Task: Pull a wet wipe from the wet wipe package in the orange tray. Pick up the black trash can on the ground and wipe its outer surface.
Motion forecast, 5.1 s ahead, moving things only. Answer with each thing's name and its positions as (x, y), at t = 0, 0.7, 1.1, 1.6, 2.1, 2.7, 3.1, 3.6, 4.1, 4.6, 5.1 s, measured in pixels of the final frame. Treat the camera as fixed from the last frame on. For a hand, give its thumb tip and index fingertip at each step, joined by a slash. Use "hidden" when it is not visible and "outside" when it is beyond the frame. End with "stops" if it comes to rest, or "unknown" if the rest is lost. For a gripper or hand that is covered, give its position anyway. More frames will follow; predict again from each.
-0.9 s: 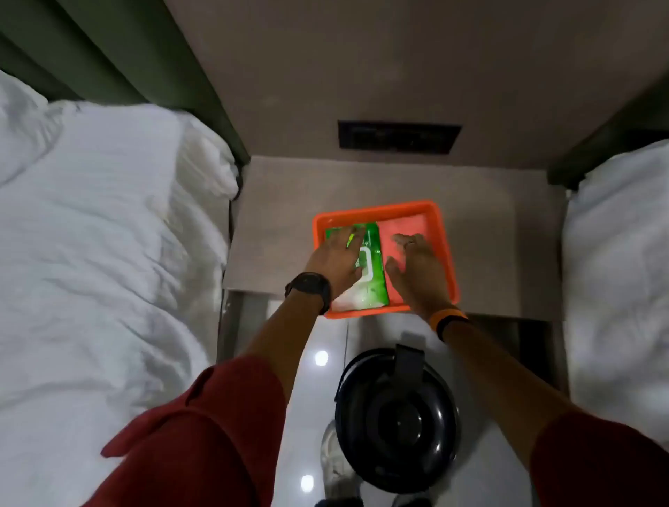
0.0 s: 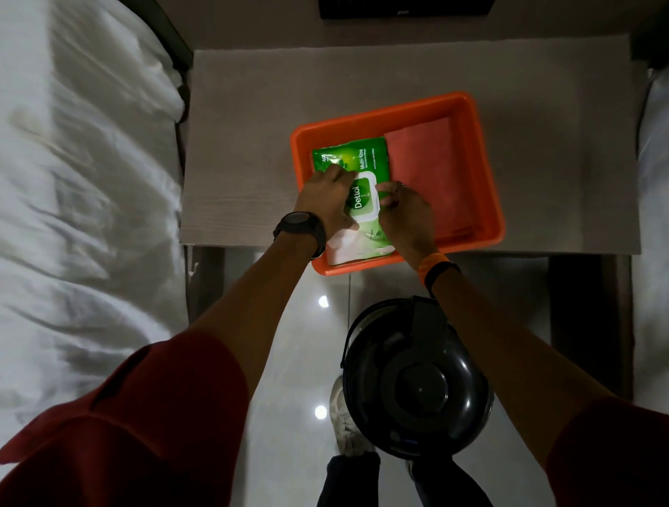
green wet wipe package: (355, 200) (353, 202) (362, 201) (364, 203) (366, 231) stops
white wet wipe: hidden (358, 192) (392, 181) (452, 277) (504, 377) (537, 398) (469, 396) (428, 363) (449, 393) (447, 406) (455, 394)
black pedal trash can: (417, 378) (417, 378) (417, 378) (417, 378) (417, 378) (412, 383) (438, 404) (423, 400) (419, 400) (396, 406) (404, 397)
left hand: (353, 228)/(350, 174) (344, 220)/(336, 167) (344, 225)/(358, 176) (388, 239)/(396, 214) (492, 375)/(490, 357) (490, 410)/(486, 385) (437, 439)/(435, 419) (409, 452)/(414, 434) (411, 434)/(411, 417) (397, 357)/(401, 359) (439, 364)/(427, 366)
right hand: (391, 213)/(378, 191) (355, 210)/(360, 180) (396, 179)/(398, 182) (473, 276)/(465, 270) (518, 381)/(519, 374) (546, 405)/(541, 401) (451, 426)/(447, 390) (428, 393)/(414, 367) (444, 422)/(431, 388) (453, 435)/(441, 402) (451, 413)/(445, 381)

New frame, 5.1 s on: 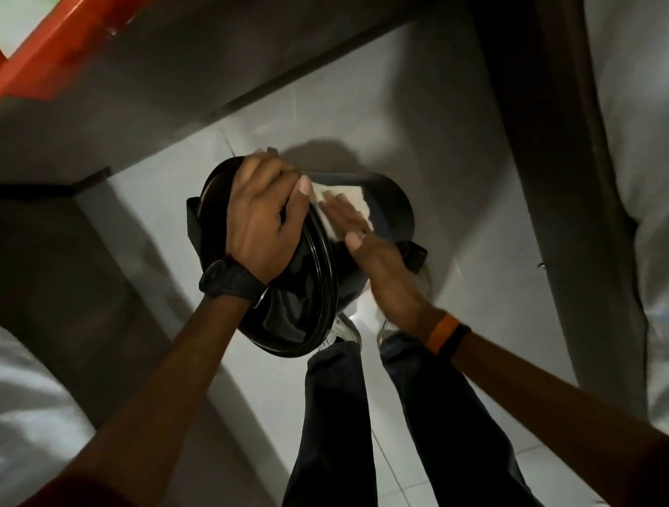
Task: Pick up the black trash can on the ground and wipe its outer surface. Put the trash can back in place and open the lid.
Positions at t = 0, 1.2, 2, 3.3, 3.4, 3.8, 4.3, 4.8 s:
white wet wipe: (343, 208) (380, 212) (365, 179) (427, 207) (416, 206) (375, 273) (421, 103) (416, 161)
black pedal trash can: (300, 249) (316, 242) (323, 260) (314, 258) (315, 252) (302, 191) (335, 197) (311, 214)
left hand: (297, 174)/(298, 191) (345, 198)/(322, 230) (346, 200)/(335, 225) (308, 156)/(292, 193) (325, 149)/(305, 179) (423, 228)/(429, 213) (416, 271)/(400, 185) (350, 313)/(370, 242)
right hand: (343, 234)/(327, 198) (378, 233)/(370, 200) (369, 183)/(349, 175) (407, 210)/(416, 190) (405, 210)/(409, 195) (386, 246)/(382, 246) (431, 116)/(421, 119) (427, 171)/(411, 187)

